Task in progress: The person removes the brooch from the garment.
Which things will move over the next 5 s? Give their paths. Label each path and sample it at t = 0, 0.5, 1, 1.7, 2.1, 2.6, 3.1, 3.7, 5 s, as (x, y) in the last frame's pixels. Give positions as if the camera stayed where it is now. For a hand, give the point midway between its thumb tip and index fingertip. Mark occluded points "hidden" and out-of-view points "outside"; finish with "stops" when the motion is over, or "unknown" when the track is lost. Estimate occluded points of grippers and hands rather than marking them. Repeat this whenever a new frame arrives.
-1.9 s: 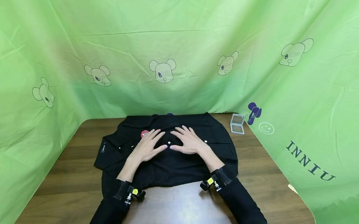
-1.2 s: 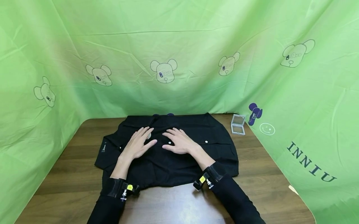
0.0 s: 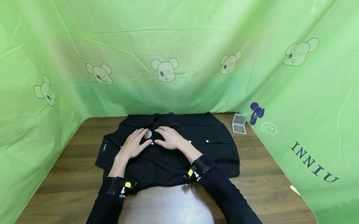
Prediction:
left hand: (152, 135) (148, 134) (146, 133) (146, 130) (144, 130) (145, 133) stops
right hand: (158, 136) (152, 134) (149, 134) (147, 135) (147, 134) stops

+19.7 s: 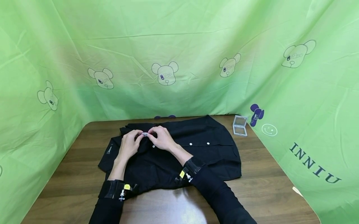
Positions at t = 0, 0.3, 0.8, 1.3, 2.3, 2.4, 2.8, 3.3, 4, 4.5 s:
round red pin brooch: (145, 134) (146, 135) (147, 134) (148, 134) (148, 132) (148, 132) (148, 132) (152, 130) (155, 129) (160, 129)
right hand: (149, 135) (150, 135) (151, 135) (152, 136) (152, 134) (152, 134) (152, 134) (156, 131) (160, 129) (165, 131)

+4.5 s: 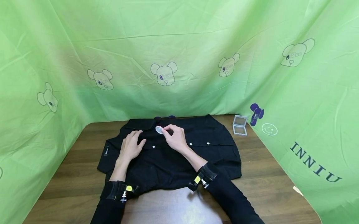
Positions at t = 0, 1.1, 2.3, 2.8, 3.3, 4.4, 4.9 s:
round red pin brooch: (160, 129) (167, 130) (168, 126) (166, 123) (167, 123) (169, 122) (170, 123)
left hand: (146, 136) (146, 138) (155, 127) (163, 120) (165, 123) (167, 124) (168, 126)
right hand: (165, 131) (173, 131) (174, 127) (173, 123) stops

